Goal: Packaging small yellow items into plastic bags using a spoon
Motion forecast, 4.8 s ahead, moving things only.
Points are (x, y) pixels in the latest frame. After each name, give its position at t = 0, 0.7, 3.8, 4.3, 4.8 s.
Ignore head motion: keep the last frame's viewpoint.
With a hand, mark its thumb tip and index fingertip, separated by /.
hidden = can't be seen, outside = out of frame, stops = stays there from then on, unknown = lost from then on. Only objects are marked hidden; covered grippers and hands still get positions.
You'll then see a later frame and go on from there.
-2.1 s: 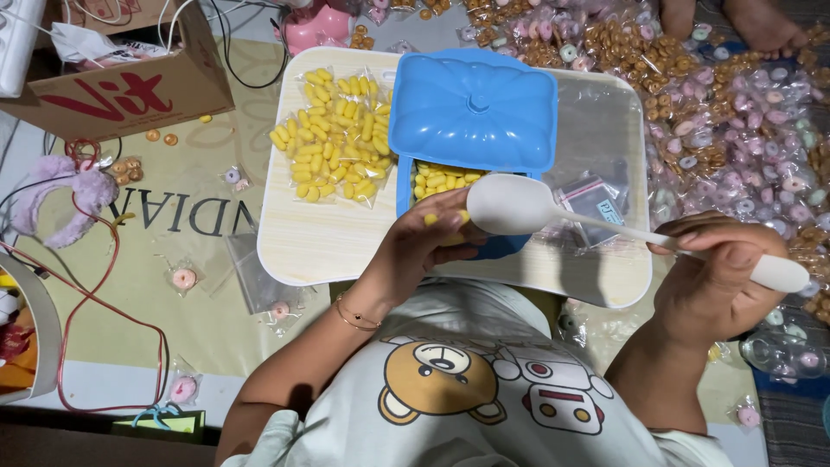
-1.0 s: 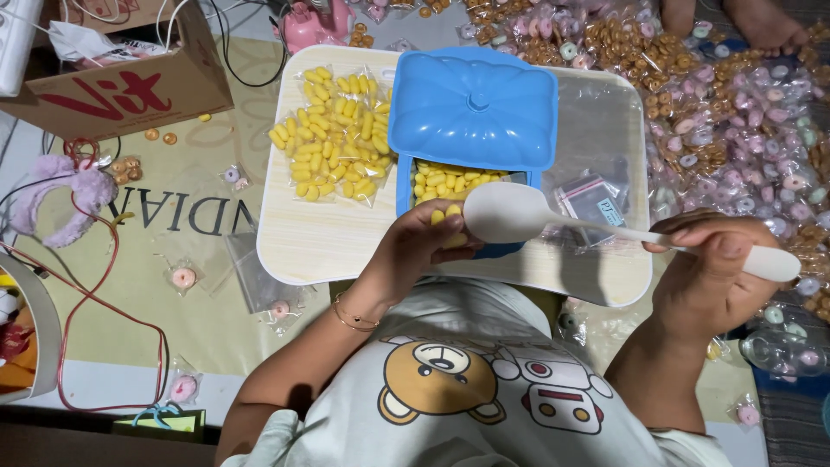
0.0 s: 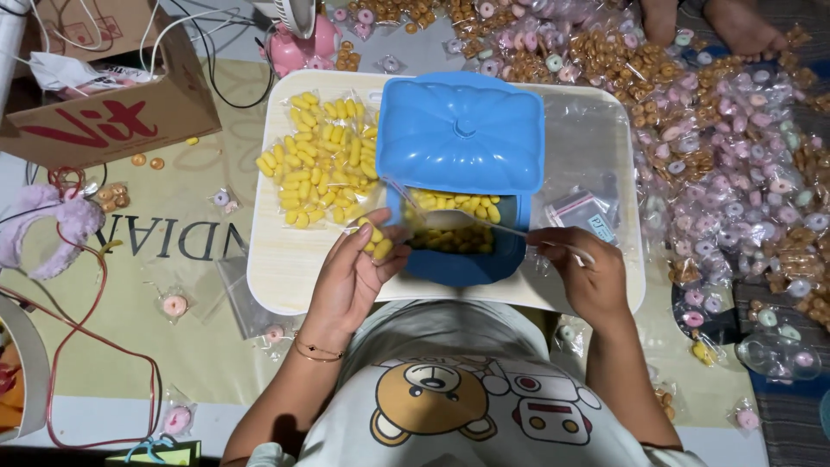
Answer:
white plastic spoon: (499, 230) (524, 220) (778, 325) (507, 230) (518, 236)
clear bag of yellow pieces: (383, 231) (374, 225) (347, 210) (329, 223) (341, 220)
left hand: (366, 230)/(386, 213) (363, 224)/(380, 209) (334, 212)/(349, 197) (315, 222)/(329, 206) (328, 220)/(343, 204)
right hand: (551, 239)/(539, 243) (597, 198)/(568, 212) (779, 311)/(767, 307) (555, 245)/(553, 229) (532, 278)/(536, 263)

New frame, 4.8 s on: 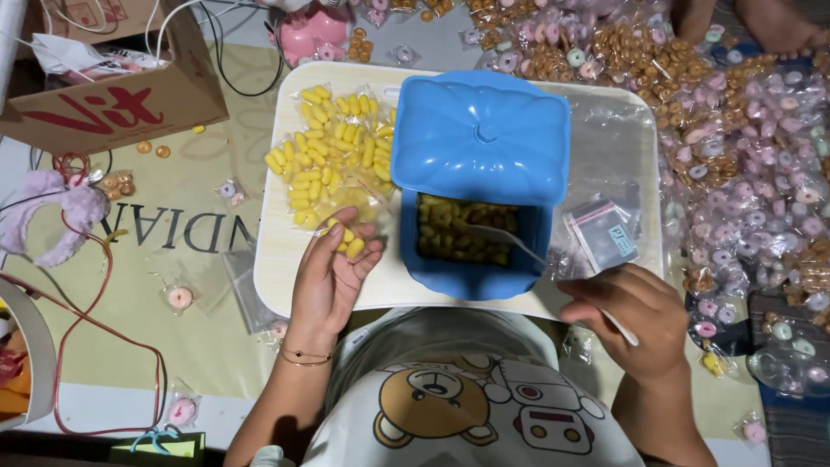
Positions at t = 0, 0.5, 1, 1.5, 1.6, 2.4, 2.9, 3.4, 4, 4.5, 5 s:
white plastic spoon: (538, 259) (531, 252) (542, 246) (648, 231) (670, 224) (620, 261) (617, 262) (486, 267) (537, 251) (526, 237) (534, 239)
clear bag of yellow pieces: (350, 230) (375, 231) (376, 235) (417, 231) (427, 228) (458, 238) (364, 221) (375, 235) (384, 240) stops
left hand: (337, 229)/(352, 211) (360, 229)/(375, 214) (364, 237)/(377, 217) (398, 235)/(411, 213) (406, 234)/(420, 212) (445, 239)/(460, 212) (375, 233)/(369, 204) (380, 248)/(378, 220) (391, 253)/(388, 224) stops
right hand: (551, 305)/(557, 289) (586, 268)/(555, 271) (621, 220)/(584, 246) (763, 217)/(715, 240) (798, 215)/(741, 238) (727, 309)/(675, 291) (701, 303)/(672, 282) (507, 312)/(493, 299) (587, 252)/(572, 275) (598, 224)/(568, 241) (600, 237)/(574, 247)

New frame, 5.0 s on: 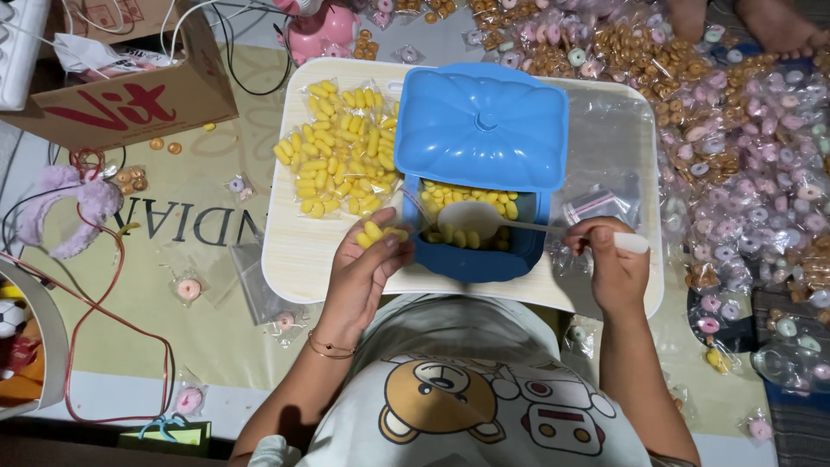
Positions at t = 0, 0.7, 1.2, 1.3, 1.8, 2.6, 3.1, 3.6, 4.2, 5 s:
white plastic spoon: (534, 227) (494, 236) (503, 238) (496, 231) (489, 224) (520, 223) (555, 231) (658, 209) (592, 271) (501, 237)
clear bag of yellow pieces: (386, 227) (387, 227) (386, 228) (386, 229) (387, 228) (389, 224) (403, 228) (464, 218) (336, 208) (510, 239)
left hand: (393, 240)/(391, 212) (394, 239)/(391, 213) (393, 239)/(390, 213) (394, 240)/(391, 214) (394, 241)/(392, 215) (394, 235)/(392, 210) (408, 241)/(403, 212) (467, 244)/(461, 203) (333, 225)/(337, 196) (511, 251)/(508, 219)
right hand: (599, 223)/(574, 235) (528, 245)/(514, 248) (526, 266)/(521, 265) (517, 259)/(510, 257) (519, 236)/(505, 238) (584, 214)/(560, 223) (638, 226)/(616, 238) (791, 218)/(759, 223) (674, 259)/(651, 270) (578, 276)/(584, 260)

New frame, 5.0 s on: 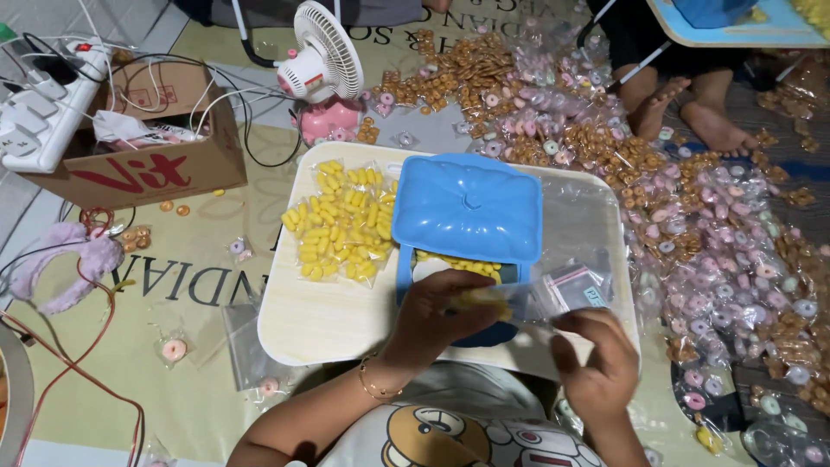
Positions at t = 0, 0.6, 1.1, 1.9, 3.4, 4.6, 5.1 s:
clear bag of yellow pieces: (493, 302) (498, 310) (495, 310) (496, 260) (473, 258) (452, 266) (484, 272)
left hand: (494, 313)/(490, 284) (503, 330)/(502, 297) (485, 301)/(496, 286) (478, 245)/(484, 225) (442, 235)/(451, 224) (420, 245)/(430, 229) (454, 254)/(464, 235)
right hand: (555, 338)/(559, 323) (533, 312)/(536, 306) (529, 298)/(536, 300) (551, 232)/(563, 224) (592, 196)/(592, 200) unknown

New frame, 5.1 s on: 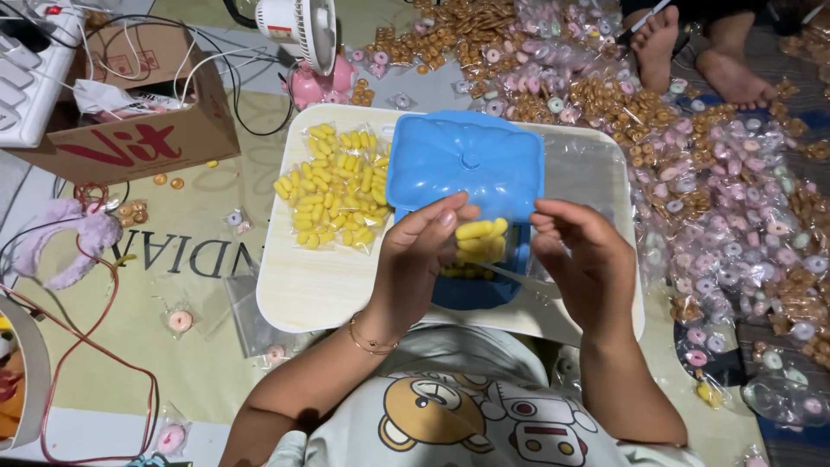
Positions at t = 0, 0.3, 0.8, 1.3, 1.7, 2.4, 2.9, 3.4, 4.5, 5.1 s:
clear bag of yellow pieces: (481, 236) (487, 250) (494, 253) (494, 256) (495, 258) (503, 252) (502, 254) (501, 250) (492, 265) (279, 205)
left hand: (449, 218)/(460, 199) (464, 232)/(473, 210) (475, 238)/(491, 216) (468, 228)/(494, 217) (468, 231)/(492, 222) (478, 249)/(492, 220) (470, 248)/(489, 221) (460, 240)/(484, 218) (472, 257)/(485, 231) (254, 205)/(253, 186)
right hand: (535, 243)/(548, 206) (520, 234)/(522, 216) (523, 243)/(526, 223) (525, 239)/(528, 218) (522, 244)/(524, 231) (541, 255)/(535, 246) (544, 258)/(531, 255) (527, 252)/(529, 230) (502, 268)/(506, 243) (717, 281)/(704, 260)

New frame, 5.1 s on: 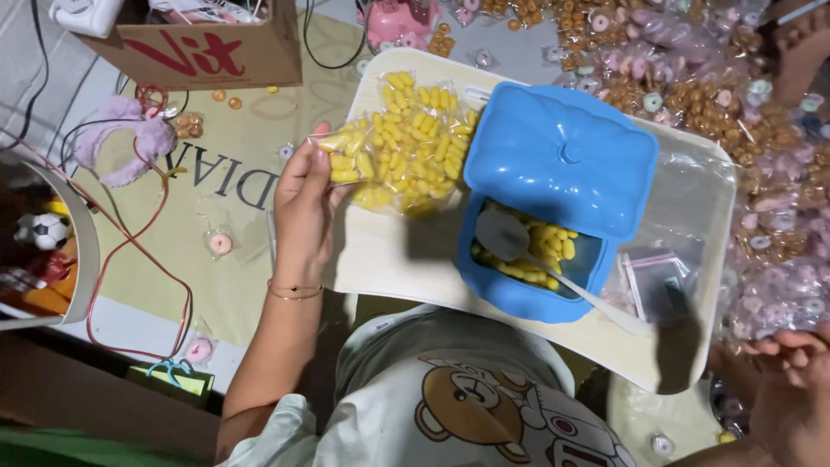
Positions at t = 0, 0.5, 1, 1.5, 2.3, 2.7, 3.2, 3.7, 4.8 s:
clear bag of yellow pieces: (346, 154) (364, 139) (363, 130) stops
empty clear plastic bag: hidden hidden hidden hidden hidden hidden hidden (635, 267) (568, 273)
left hand: (327, 154)/(328, 130) (378, 150)/(367, 125) (341, 188)/(339, 171) (500, 330)/(509, 316) (502, 325)/(516, 312) (502, 323)/(515, 310) (502, 324)/(515, 311) (506, 325)/(518, 315) (572, 297)/(592, 283)
right hand: (826, 355)/(813, 326) (804, 336)/(791, 313) outside/(829, 346) (745, 333)/(743, 320) (600, 261)/(599, 266) (592, 254)/(595, 260) (591, 258)/(596, 261) (622, 265)/(632, 260) (584, 294)/(578, 279)

